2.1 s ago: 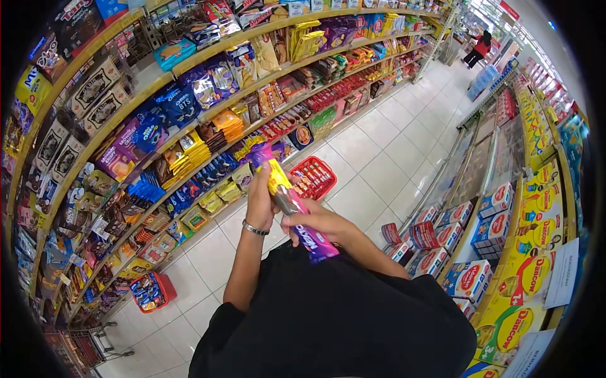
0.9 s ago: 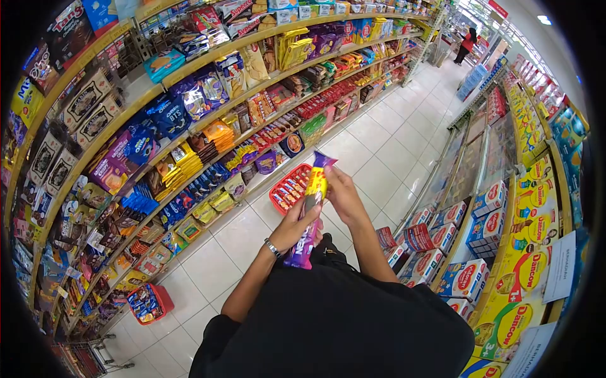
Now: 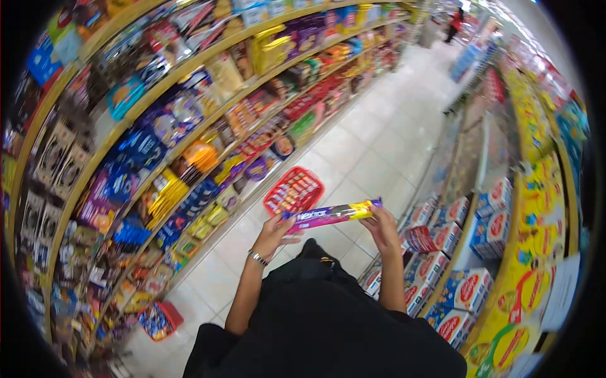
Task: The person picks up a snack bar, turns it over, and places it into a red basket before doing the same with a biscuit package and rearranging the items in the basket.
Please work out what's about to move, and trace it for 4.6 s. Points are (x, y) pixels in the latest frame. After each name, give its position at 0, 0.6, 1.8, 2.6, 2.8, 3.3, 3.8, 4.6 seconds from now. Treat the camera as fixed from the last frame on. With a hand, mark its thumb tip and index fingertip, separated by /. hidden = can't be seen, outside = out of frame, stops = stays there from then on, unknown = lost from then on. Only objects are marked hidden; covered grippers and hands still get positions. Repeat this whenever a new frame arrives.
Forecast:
purple and yellow Nextar snack pack: (332, 215) (282, 196) (224, 168) hidden hidden hidden hidden hidden
red Biskuat biscuit pack: hidden hidden (288, 194) (288, 194) (290, 192) (293, 194) (300, 179) (315, 182)
left hand: (294, 219)/(297, 214) (286, 201)/(284, 203) (223, 168)/(214, 169) (293, 195)/(295, 190) (295, 197)/(297, 193) (295, 195)/(298, 192) (305, 179)/(300, 172) (302, 168)/(301, 169)
right hand: (375, 207)/(367, 204) (298, 212)/(299, 199) (289, 253)/(305, 248) (302, 256)/(311, 255) (304, 258)/(312, 257) (308, 250)/(314, 251) (328, 239)/(332, 239) (329, 182)/(323, 184)

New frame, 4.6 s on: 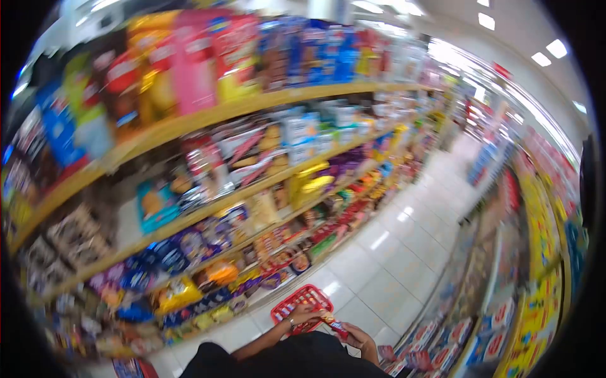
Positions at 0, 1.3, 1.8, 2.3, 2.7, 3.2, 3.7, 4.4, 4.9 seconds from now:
red Biskuat biscuit pack: (330, 322) (335, 282) (345, 272) (372, 263) (368, 269) (352, 272) (362, 272) (381, 257) (378, 255)
left hand: (322, 312)/(320, 310) (312, 284)/(309, 282) (330, 280)/(322, 274) (387, 274)/(374, 267) (388, 276)/(379, 275) (372, 269)/(354, 266) (353, 259)/(344, 249) (376, 263)/(382, 275) (396, 269)/(395, 257)
right hand: (344, 325)/(337, 324) (359, 269)/(350, 267) (370, 271)/(362, 254) (366, 241)/(359, 240) (358, 254)/(351, 262) (363, 254)/(354, 258) (388, 288)/(379, 289) (404, 249)/(381, 244) (384, 246)/(383, 263)

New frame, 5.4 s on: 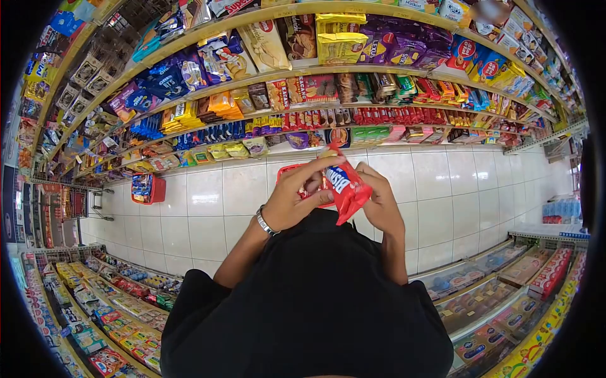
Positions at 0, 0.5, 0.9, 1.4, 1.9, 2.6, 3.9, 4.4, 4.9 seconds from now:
red Biskuat biscuit pack: (345, 185) (310, 157) (335, 161) (345, 173) (340, 183) (350, 165) (349, 185) (338, 187) (356, 176)
left hand: (335, 212)/(337, 164) (316, 170)/(282, 127) (323, 173)/(304, 143) (345, 198)/(335, 165) (330, 203)/(336, 166) (330, 204)/(332, 173) (343, 206)/(346, 168) (333, 173)/(338, 189) (340, 179)/(341, 178)
right hand: (352, 185)/(346, 187) (335, 193)/(351, 164) (372, 166)/(394, 136) (361, 141)/(352, 133) (324, 190)/(324, 164) (374, 166)/(392, 137) (366, 211)/(349, 203) (349, 190)/(344, 159) (350, 193)/(353, 164)

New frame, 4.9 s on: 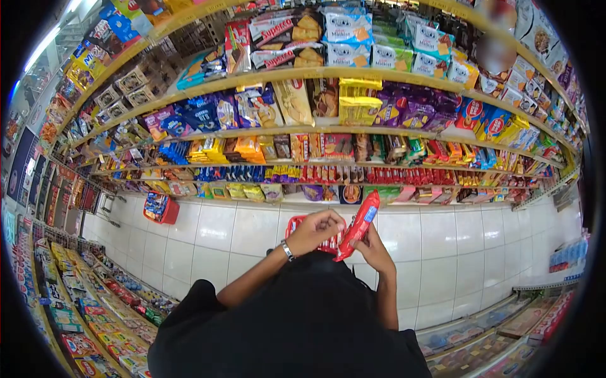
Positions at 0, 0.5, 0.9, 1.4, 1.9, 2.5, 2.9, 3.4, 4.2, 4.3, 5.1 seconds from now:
red Biskuat biscuit pack: (358, 227) (335, 235) (325, 225) (330, 227) (332, 237) (328, 230) (312, 222) (299, 216) (278, 197) (274, 196) (248, 178)
left hand: (342, 227)/(344, 226) (334, 227)/(329, 220) (321, 216)/(316, 215) (326, 218)/(321, 219) (314, 234)/(318, 221) (278, 290)/(275, 286) (276, 281)/(266, 263) (267, 278)/(254, 261) (245, 264)/(234, 242) (242, 263)/(232, 241) (217, 256)/(217, 251)
right hand: (351, 241)/(357, 216) (342, 247)/(340, 229) (339, 250)/(339, 231) (346, 250)/(343, 240) (338, 261)/(336, 248) (330, 248)/(330, 238) (314, 238)/(316, 227) (301, 230)/(304, 222) (276, 212)/(283, 205) (272, 211)/(280, 203) (248, 195)/(252, 189)

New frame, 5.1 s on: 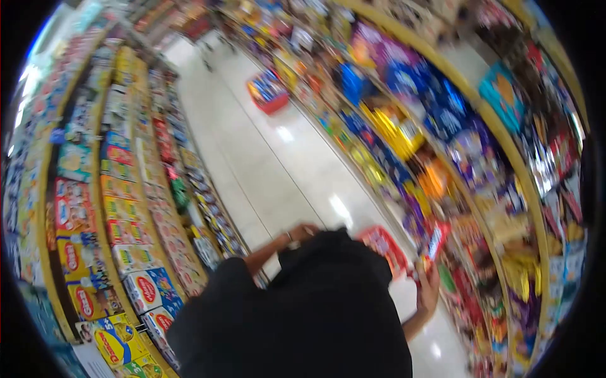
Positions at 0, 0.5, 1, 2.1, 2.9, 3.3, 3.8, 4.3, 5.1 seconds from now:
red Biskuat biscuit pack: (433, 248) (420, 219) (424, 231) (421, 229) (406, 289) (396, 293) (377, 276) (373, 287) (392, 258)
left hand: (314, 237)/(318, 232) (300, 247)/(304, 234) (296, 251)/(302, 235) (331, 204)/(332, 205) (342, 223)/(342, 223) (324, 271)/(325, 263) (299, 286)/(300, 276) (313, 266)/(317, 254) (383, 229)/(380, 224)
right hand: (421, 267)/(424, 256) (417, 244)/(419, 232) (424, 265)/(427, 252) (416, 246)/(426, 230) (405, 296)/(423, 288) (406, 295)/(401, 296) (381, 282)/(378, 287) (380, 290)/(372, 294) (395, 268)/(402, 267)

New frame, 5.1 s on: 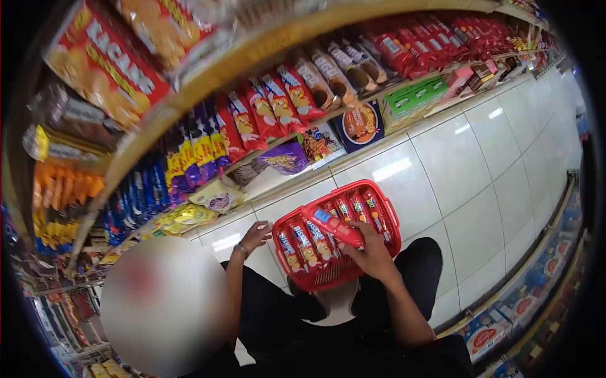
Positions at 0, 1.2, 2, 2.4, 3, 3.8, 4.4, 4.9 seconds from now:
red Biskuat biscuit pack: (333, 226) (304, 97) (304, 79) stops
red Biskuat biscuit pack: (321, 242) (321, 242) (321, 242) (321, 242) (325, 225) (330, 202) (324, 206) (314, 211)
red shopping basket with red biscuit packs: (336, 236) (330, 239) (327, 242) (329, 240) (321, 244) stops
left hand: (271, 228)/(268, 225) (308, 225)/(293, 214) (303, 220)/(310, 204) (306, 235)/(318, 221) (316, 231)/(322, 216) (309, 184)/(314, 182) (314, 191)/(317, 186) (300, 187)/(313, 188)
right hand: (344, 246)/(351, 223) (309, 130)/(319, 118) (301, 159)/(315, 170) (338, 235)/(345, 226) (323, 250)/(335, 223) (340, 221)/(347, 211) (333, 228)/(342, 213) (315, 237)/(316, 226)

